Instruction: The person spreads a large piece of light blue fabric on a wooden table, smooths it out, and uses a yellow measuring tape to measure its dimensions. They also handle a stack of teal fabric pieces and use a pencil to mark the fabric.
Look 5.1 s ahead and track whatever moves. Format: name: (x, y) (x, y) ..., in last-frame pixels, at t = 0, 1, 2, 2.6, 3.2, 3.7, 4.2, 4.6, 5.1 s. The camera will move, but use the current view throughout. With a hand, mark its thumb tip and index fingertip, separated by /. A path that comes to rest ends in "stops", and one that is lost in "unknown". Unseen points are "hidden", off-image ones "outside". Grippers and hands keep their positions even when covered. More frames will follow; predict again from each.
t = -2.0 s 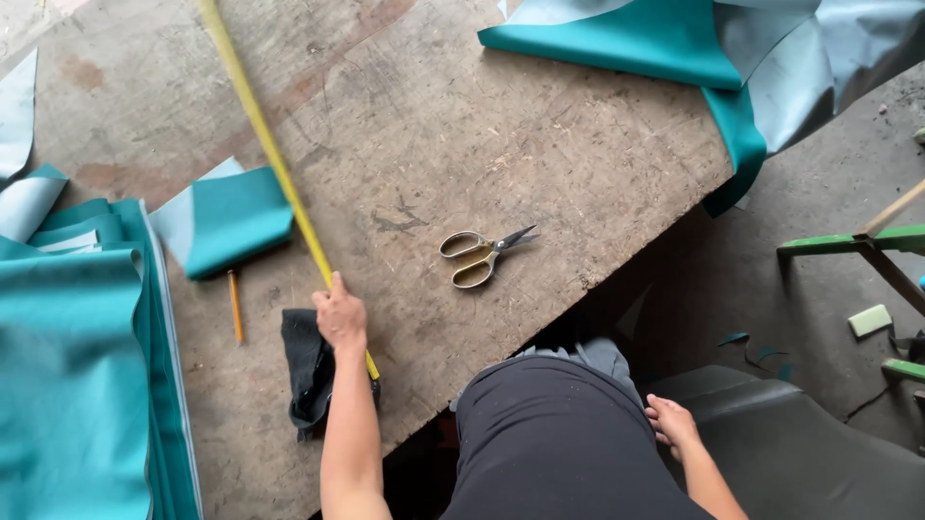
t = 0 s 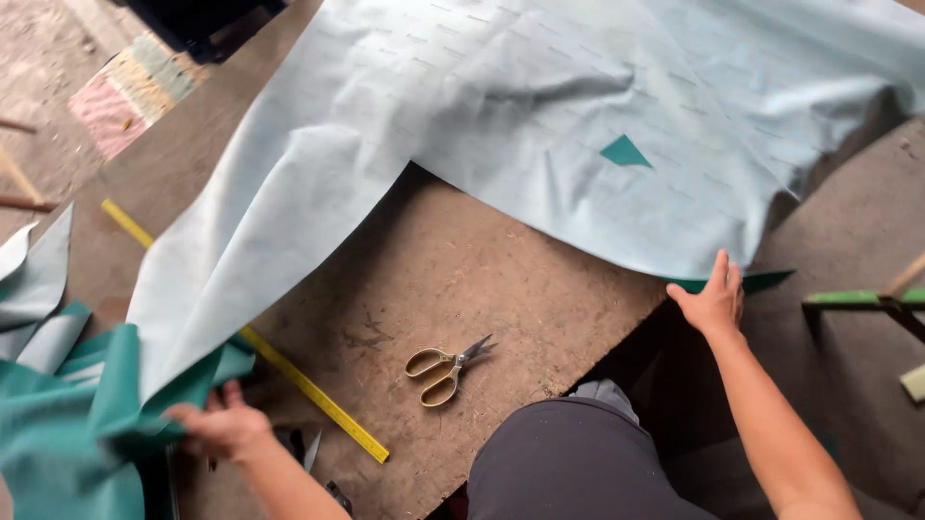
large light blue fabric with teal side: (520, 116) (466, 131) (467, 134) (464, 135) (434, 162) (370, 211) (280, 253) (346, 200) (356, 177)
left hand: (172, 412)/(185, 422) (326, 466)/(328, 473) (332, 507)/(310, 509) outside outside (288, 508)/outside outside outside outside
right hand: (669, 286)/(722, 253) (826, 212)/(852, 215) (715, 234)/(728, 240) (739, 248)/(761, 228) (766, 260)/(779, 258) (569, 249)/(582, 241) (391, 321)/(416, 331) (410, 289)/(421, 287) (417, 273)/(417, 254)

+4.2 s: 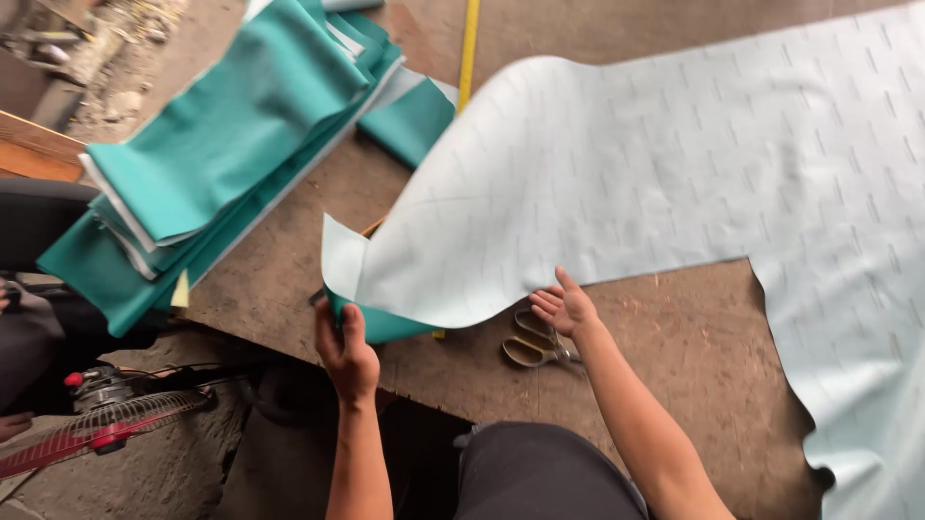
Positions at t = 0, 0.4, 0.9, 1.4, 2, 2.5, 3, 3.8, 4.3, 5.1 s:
yellow measuring ruler: (467, 72) (467, 72) (467, 72) (467, 72) (549, 157) outside outside (768, 415) (765, 262) (742, 231)
large light blue fabric with teal side: (737, 181) (720, 176) (749, 171) (761, 191) (881, 260) outside outside (874, 197) (880, 143) (880, 143)
left hand: (350, 307)/(353, 293) (394, 325)/(396, 294) (383, 310)/(364, 275) (446, 298)/(434, 286) (416, 246)/(409, 235) (588, 381)/(593, 356) (585, 276)/(580, 239) (507, 247)/(499, 225) (524, 261)/(512, 241) (524, 257)/(514, 238)
right hand: (561, 265)/(553, 289) (594, 263)/(594, 269) (610, 260)/(625, 247) (594, 370)/(612, 350) (470, 400)/(449, 343) (684, 391)/(748, 379) (754, 510)/(765, 508) (695, 349)/(714, 337) (666, 239)/(673, 227) (711, 301)/(736, 295)

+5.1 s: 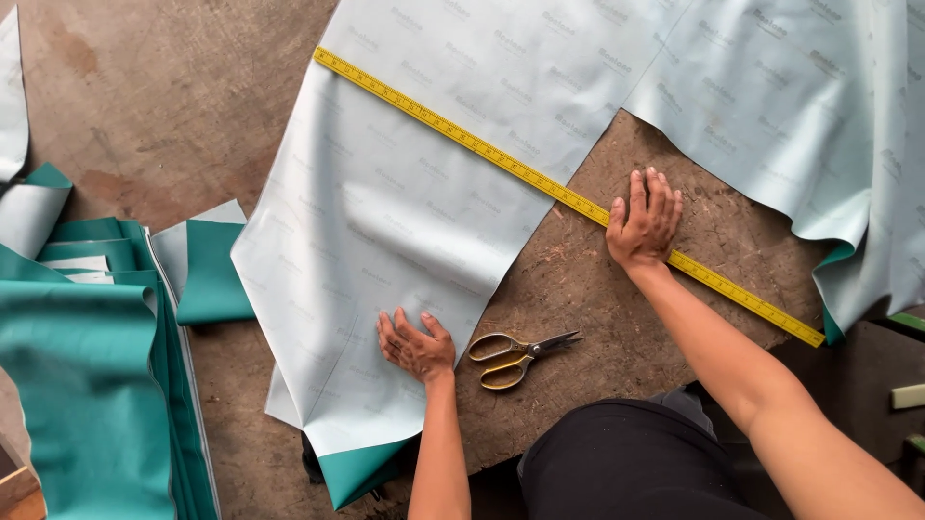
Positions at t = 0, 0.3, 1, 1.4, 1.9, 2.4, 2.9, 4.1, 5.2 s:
yellow measuring ruler: (569, 198) (571, 197) (449, 149) (421, 122) (357, 63) (344, 53) (367, 61) (409, 92) (339, 65)
large light blue fabric with teal side: (607, 65) (607, 65) (607, 65) (607, 65) (607, 65) (496, 21) (510, 19) (583, 46) (583, 46)
left hand: (424, 313)/(400, 309) (424, 313)/(399, 309) (420, 313)/(395, 309) (416, 313)/(391, 310) (417, 317)/(390, 312) (365, 309)/(342, 306) (325, 296)/(305, 285) (334, 293)/(314, 280) (343, 295)/(318, 287)
right hand: (617, 199)/(635, 171) (602, 204)/(627, 172) (535, 190)/(537, 159) (513, 194)/(542, 149) (504, 181)/(515, 155) (532, 196)/(536, 159) (545, 176)/(548, 145) (532, 185)/(550, 144) (515, 224)/(523, 214)

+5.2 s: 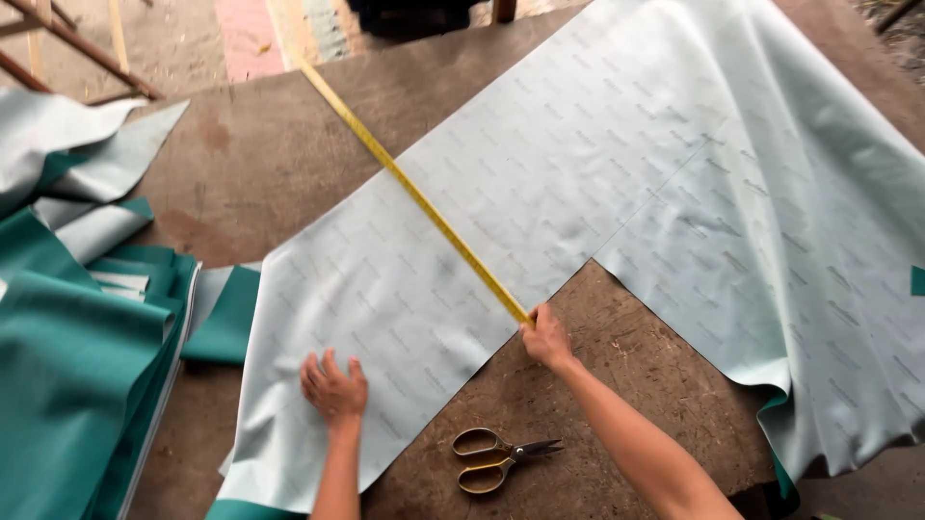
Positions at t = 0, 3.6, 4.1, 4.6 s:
yellow measuring ruler: (412, 191) hidden (445, 307) (445, 307)
large light blue fabric with teal side: (636, 173) (834, 302) (898, 312) (834, 270)
right hand: (520, 330)/(527, 323) outside outside outside

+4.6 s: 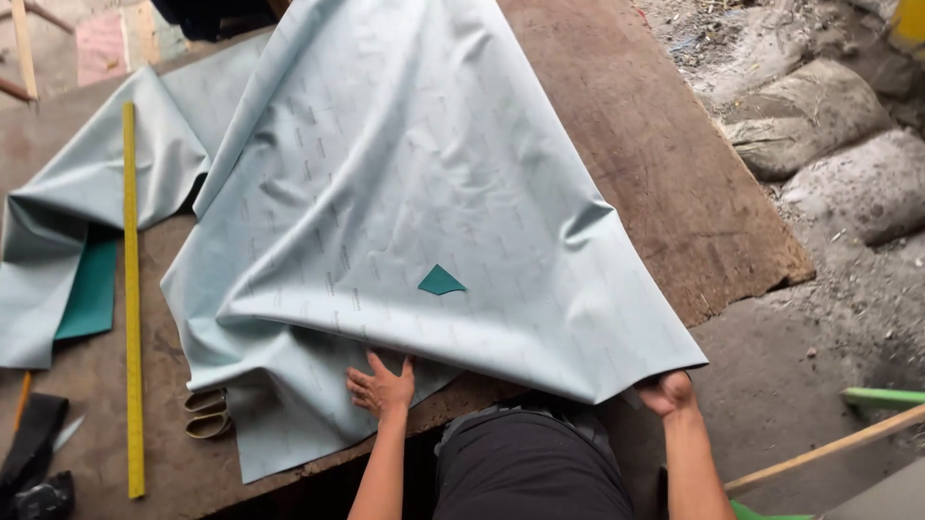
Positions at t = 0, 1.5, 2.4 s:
large light blue fabric with teal side: (390, 217) (452, 217) (432, 227)
left hand: (409, 360)/(367, 354) (349, 423)/(346, 440) (373, 379)/(325, 385)
right hand: (648, 358)/(631, 330) (804, 339)/(765, 342) (751, 330)/(738, 329)

